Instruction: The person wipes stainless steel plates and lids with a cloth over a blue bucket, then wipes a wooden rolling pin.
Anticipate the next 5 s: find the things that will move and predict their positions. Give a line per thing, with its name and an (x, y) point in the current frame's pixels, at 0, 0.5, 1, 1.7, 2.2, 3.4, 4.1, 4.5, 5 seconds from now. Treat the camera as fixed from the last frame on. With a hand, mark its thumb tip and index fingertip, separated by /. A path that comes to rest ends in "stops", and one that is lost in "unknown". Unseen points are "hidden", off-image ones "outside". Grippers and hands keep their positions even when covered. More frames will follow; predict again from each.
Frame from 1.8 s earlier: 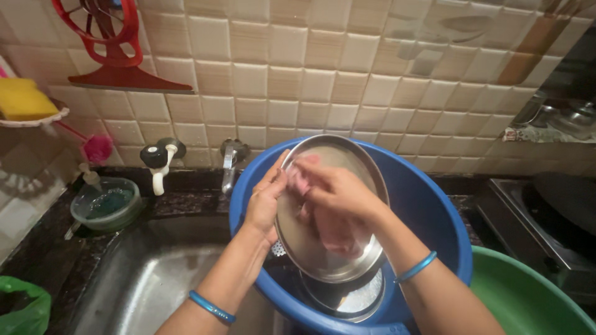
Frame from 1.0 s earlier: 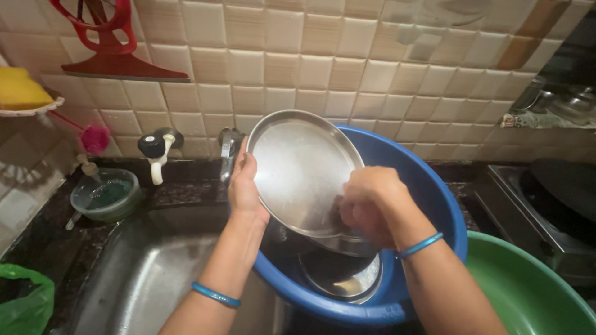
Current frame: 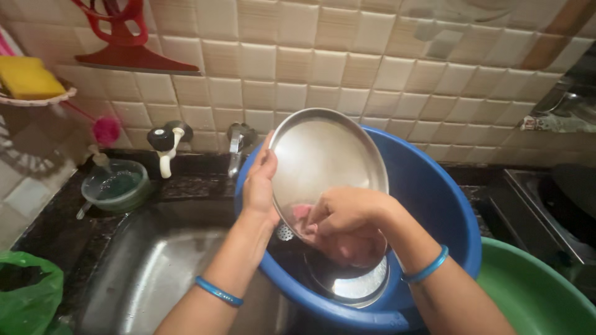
large flat steel plate: (328, 181) (316, 173) (331, 166) (327, 148) (312, 159) (393, 190) (472, 251) (451, 267) (459, 284)
pink cloth: (340, 240) (397, 199) (406, 141) (406, 183) (408, 161) (532, 281) outside outside outside
left hand: (271, 150)/(277, 132) (258, 151)/(259, 132) (253, 153)/(264, 135) (237, 156)/(251, 139) (241, 156)/(244, 142) (330, 151)/(321, 128) (446, 239)/(441, 217) (407, 248)/(382, 234) (424, 225)/(433, 240)
right hand: (318, 236)/(311, 235) (382, 162)/(387, 159) (413, 133)/(410, 114) (406, 131)/(380, 124) (429, 126)/(429, 127) (479, 252)/(478, 256) (543, 325)/(563, 331) (537, 316)/(534, 315) outside

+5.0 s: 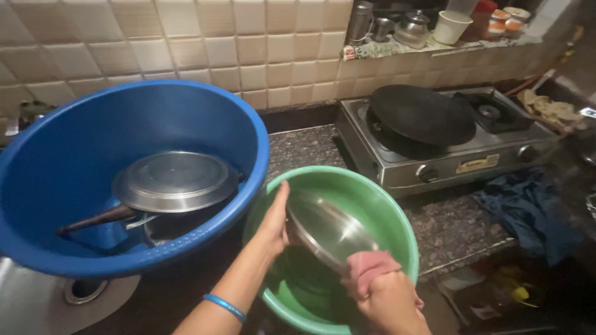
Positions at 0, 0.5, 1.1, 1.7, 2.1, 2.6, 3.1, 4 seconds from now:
large flat steel plate: (331, 233) (347, 250) (371, 266) stops
ridged steel plate: (175, 181) (175, 181) (175, 181) (175, 181) (175, 181) (175, 181) (175, 181) (220, 187)
pink cloth: (372, 272) (405, 296) (392, 296) (338, 186) (273, 167) (225, 117) (224, 164) (225, 158)
left hand: (284, 186)/(303, 199) (313, 226)/(294, 223) (352, 246)/(339, 242) (308, 207)/(312, 176) (243, 169)/(244, 153) (191, 105)/(195, 101) (181, 151)/(154, 156) (197, 159)/(201, 154)
right hand: (350, 287)/(362, 290) (368, 301)/(366, 297) (373, 284)/(378, 294) (363, 152)/(349, 143) (287, 184)/(310, 138) (223, 95)/(212, 77) (217, 150)/(207, 128) (221, 143)/(209, 119)

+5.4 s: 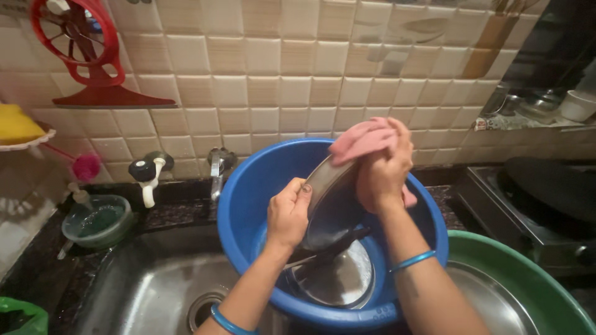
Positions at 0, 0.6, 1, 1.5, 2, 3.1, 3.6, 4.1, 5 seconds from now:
ridged steel plate: (337, 194) (331, 203) (348, 178) (355, 183) (341, 206) (308, 186) (321, 204) (308, 211) (303, 208)
pink cloth: (371, 151) (330, 158) (391, 175) (408, 172) (378, 160) (303, 184) (296, 188) (333, 200) (309, 197)
left hand: (308, 183)/(311, 190) (304, 182)/(307, 188) (307, 184)/(311, 192) (333, 217)/(326, 194) (330, 229)/(327, 204) (251, 174)/(271, 169) (260, 187)/(279, 181) (252, 194)/(271, 190) (251, 194)/(269, 188)
right hand: (376, 141)/(390, 120) (336, 156)/(343, 126) (404, 144)/(396, 129) (424, 138)/(412, 131) (381, 147)/(377, 128) (313, 199)/(307, 163) (308, 191)/(295, 167) (327, 200)/(326, 164) (312, 203)/(299, 179)

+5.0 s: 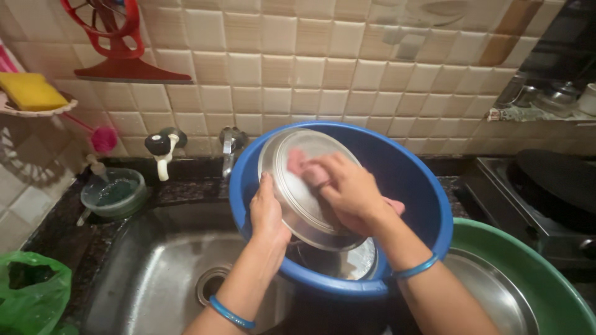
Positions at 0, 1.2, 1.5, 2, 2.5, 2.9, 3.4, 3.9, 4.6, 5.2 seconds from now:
ridged steel plate: (315, 189) (340, 194) (335, 183) (350, 155) (352, 199) (335, 201) (325, 192) (337, 202) (322, 197) (325, 199)
pink cloth: (321, 179) (304, 177) (378, 172) (422, 163) (489, 186) (346, 225) (319, 222) (309, 187) (355, 210) (328, 226)
left hand: (264, 174)/(281, 170) (294, 178)/(310, 178) (289, 173)/(307, 186) (258, 166)/(280, 166) (292, 196)/(290, 174) (278, 178)/(284, 163) (270, 180)/(276, 167) (282, 175)/(290, 164) (267, 178)/(273, 167) (265, 180)/(276, 172)
right hand: (323, 184)/(313, 161) (305, 140)/(292, 126) (379, 115)/(372, 100) (444, 125)/(434, 114) (520, 135)/(502, 130) (337, 206)/(328, 171) (330, 236)/(299, 210) (314, 187)/(291, 169) (353, 185)/(357, 174) (324, 225)/(296, 214)

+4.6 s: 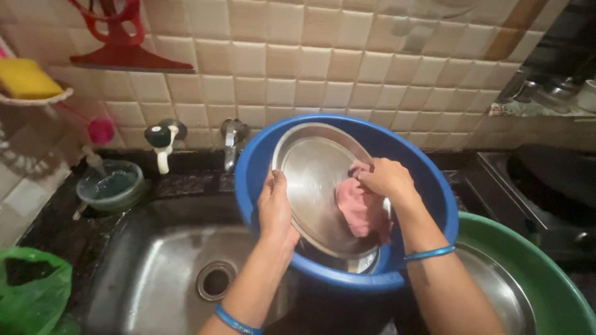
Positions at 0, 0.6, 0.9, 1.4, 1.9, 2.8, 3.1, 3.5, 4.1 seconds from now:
ridged steel plate: (331, 191) (333, 193) (323, 183) (341, 195) (339, 192) (332, 188) (330, 189) (338, 193) (345, 197)
pink cloth: (361, 205) (338, 221) (358, 225) (351, 167) (336, 203) (350, 192) (330, 205) (352, 181) (321, 199)
left hand: (276, 171)/(281, 160) (272, 173)/(283, 165) (267, 170)/(276, 162) (285, 168)/(297, 164) (278, 169)/(289, 164) (272, 168)/(283, 163) (272, 168)/(285, 161) (281, 168)/(294, 163) (283, 169)/(301, 165)
right hand: (360, 179)/(363, 168) (334, 220)/(305, 208) (355, 220)/(346, 219) (353, 155)/(352, 132) (352, 192)/(329, 178) (353, 182)/(349, 159) (332, 205)/(308, 185) (355, 163)/(355, 143) (325, 202)/(303, 195)

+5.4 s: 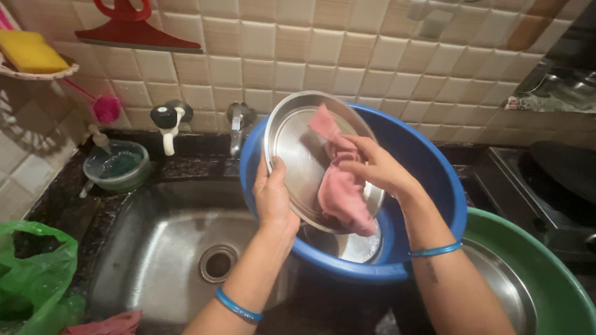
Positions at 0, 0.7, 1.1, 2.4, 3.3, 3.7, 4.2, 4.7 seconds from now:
ridged steel plate: (324, 163) (334, 173) (344, 174) (343, 181) (326, 160) (332, 167) stops
pink cloth: (342, 181) (354, 166) (326, 193) (318, 168) (360, 174) (359, 157) (343, 214) (362, 163)
left hand: (277, 156)/(275, 139) (285, 156)/(286, 140) (280, 153)/(294, 150) (278, 156)/(295, 150) (267, 156)/(276, 144) (269, 158)/(279, 145) (275, 154)/(284, 147) (274, 153)/(285, 142)
right hand: (344, 168)/(340, 139) (358, 160)/(358, 126) (341, 196)/(304, 155) (320, 197)/(313, 137) (361, 172)/(364, 139) (361, 158)/(372, 129) (355, 217)/(324, 206) (359, 156)/(369, 124)

